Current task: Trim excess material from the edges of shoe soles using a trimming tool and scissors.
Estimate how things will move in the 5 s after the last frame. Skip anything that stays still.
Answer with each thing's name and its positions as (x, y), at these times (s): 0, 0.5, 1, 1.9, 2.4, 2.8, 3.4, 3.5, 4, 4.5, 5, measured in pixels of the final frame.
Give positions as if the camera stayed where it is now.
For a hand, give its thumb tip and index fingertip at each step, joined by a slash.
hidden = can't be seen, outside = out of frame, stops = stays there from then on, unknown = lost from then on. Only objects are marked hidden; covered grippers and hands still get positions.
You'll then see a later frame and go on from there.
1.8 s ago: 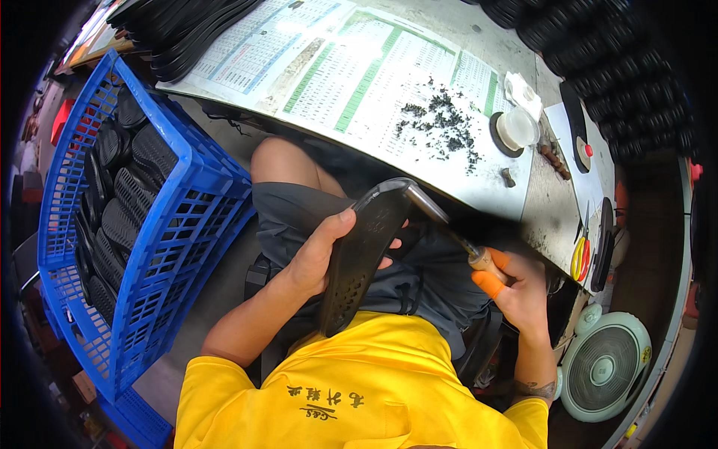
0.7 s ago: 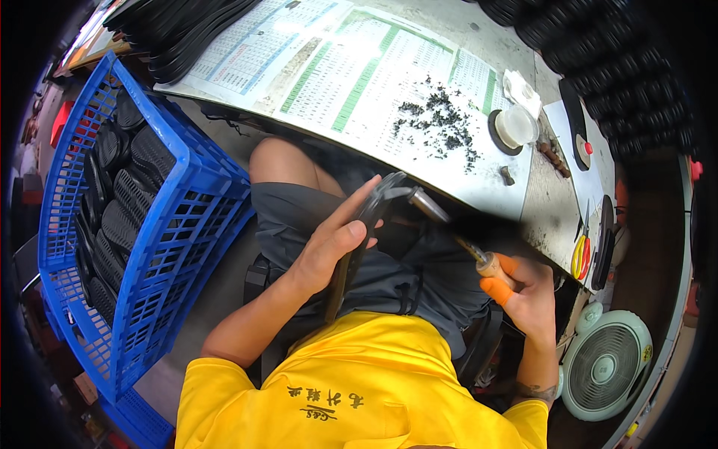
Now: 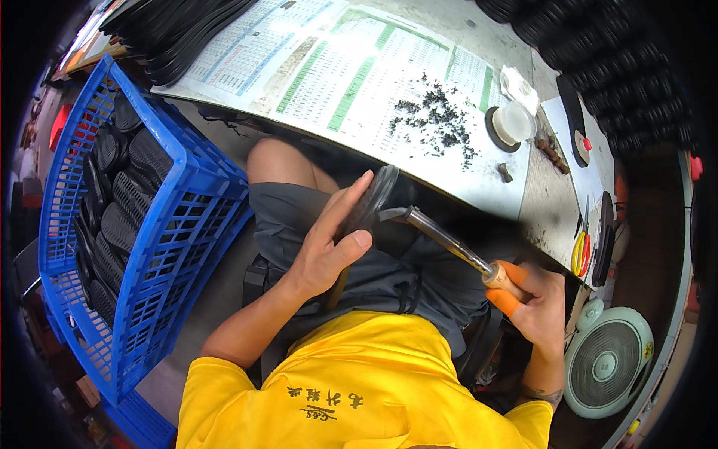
black rubber shoe sole: (363, 218) (362, 220) (358, 246) (359, 254) (360, 254) (354, 269) (356, 278) (356, 278) (358, 279) (358, 278) (362, 255)
wooden-handled heated trimming tool: (462, 251) (463, 246) (465, 233) (449, 237) (457, 229) (490, 224) (492, 234) (491, 235) (488, 240) (497, 240) (471, 237)
left hand: (367, 236)/(364, 175) (371, 238)/(365, 176) (360, 226)/(370, 181) (335, 201)/(391, 208) (331, 195)/(396, 208) (339, 192)/(410, 220) (358, 214)/(398, 239) (359, 214)/(399, 239) (365, 217)/(401, 245) (365, 218)/(399, 249) (346, 210)/(389, 213)
right hand: (489, 292)/(496, 266) (490, 288)/(498, 265) (484, 285)/(491, 261) (465, 281)/(471, 260) (467, 276)/(475, 255) (516, 259)/(527, 239) (540, 245)/(543, 221) (539, 245)/(542, 223) (539, 249)/(540, 226) (541, 255)/(543, 230) (481, 284)/(489, 264)

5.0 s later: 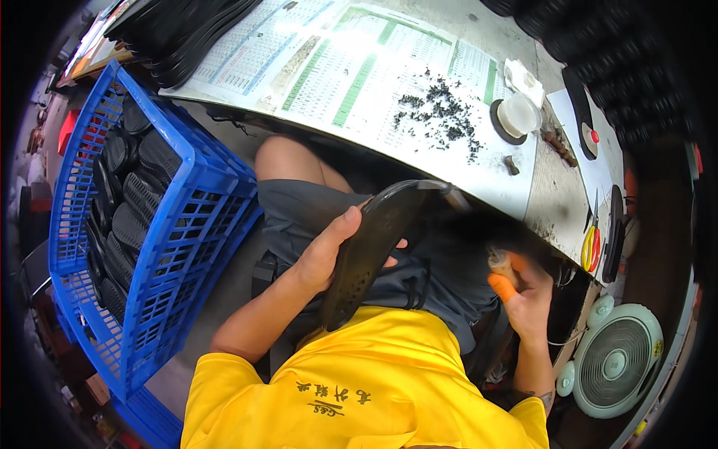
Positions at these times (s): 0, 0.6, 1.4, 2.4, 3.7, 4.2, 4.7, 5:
black rubber shoe sole: (368, 249) (368, 251) (363, 246) (375, 219) hidden hidden (361, 243) (370, 245)
wooden-handled heated trimming tool: (478, 230) (454, 238) (465, 234) (471, 254) (477, 245) (464, 255) (539, 211) (567, 192)
left hand: (350, 204)/(395, 207) (349, 201)/(396, 210) (357, 210)/(389, 189) (378, 241)/(379, 179) unknown
right hand: (489, 277)/(497, 257) (472, 281)/(480, 259) (475, 281)/(482, 263) (491, 294)/(501, 271) (500, 289)/(509, 267) (484, 291)/(493, 268) (526, 251)/(524, 241) (557, 216)/(562, 214)

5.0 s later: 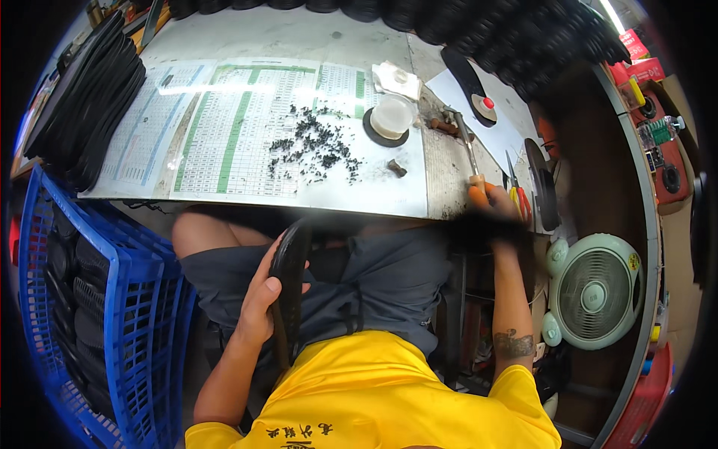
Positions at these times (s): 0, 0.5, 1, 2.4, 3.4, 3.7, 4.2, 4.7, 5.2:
black rubber shoe sole: (288, 290) (277, 278) (272, 274) (271, 276) (278, 268) (276, 268) (281, 278) (276, 295) (286, 299)
small grey wiping wad: (397, 168) (397, 168) (397, 107) (267, 227) (281, 226) (272, 259) (291, 218) (265, 283) (273, 241)
left hand: (271, 275)/(286, 235) (250, 276)/(269, 228) (243, 278)/(259, 226) (249, 275)/(265, 223) (280, 285)/(270, 232) (278, 284)/(271, 231) (261, 282)/(270, 226) (243, 274)/(268, 223) (247, 270)/(290, 239)
right hand: (472, 191)/(478, 188) (410, 182)/(415, 163) (410, 111)/(410, 100) (290, 242)/(284, 222) (306, 234)/(299, 219) (298, 261)/(291, 249) (306, 228)/(306, 213) (291, 283)/(277, 275) (289, 249)/(289, 234)

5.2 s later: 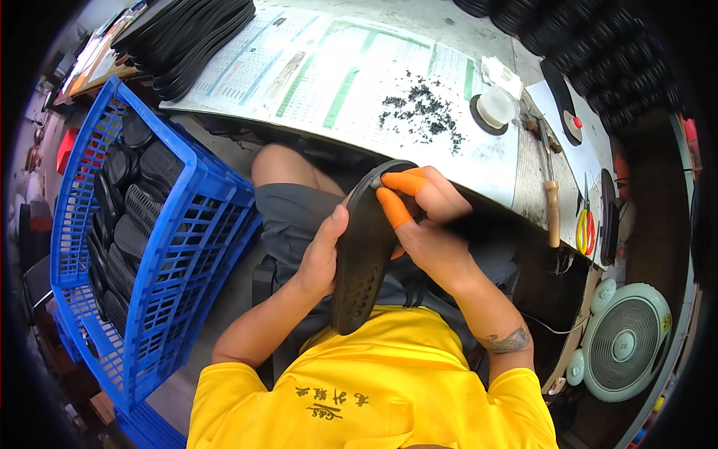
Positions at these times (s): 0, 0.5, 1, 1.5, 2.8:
black rubber shoe sole: (365, 247) (366, 255) (364, 270) (389, 290) (413, 281)
small grey wiping wad: (376, 182) (366, 227) (490, 149) (498, 155) (498, 155)
left hand: (338, 205)/(383, 191) (337, 202)/(386, 206) (347, 201)/(409, 215) (380, 235)/(410, 239) (406, 268)/(412, 252)
right hand: (382, 199)/(387, 183) (378, 237)/(380, 222) (493, 152)/(499, 146) (439, 243)/(435, 222) (423, 265)/(426, 246)

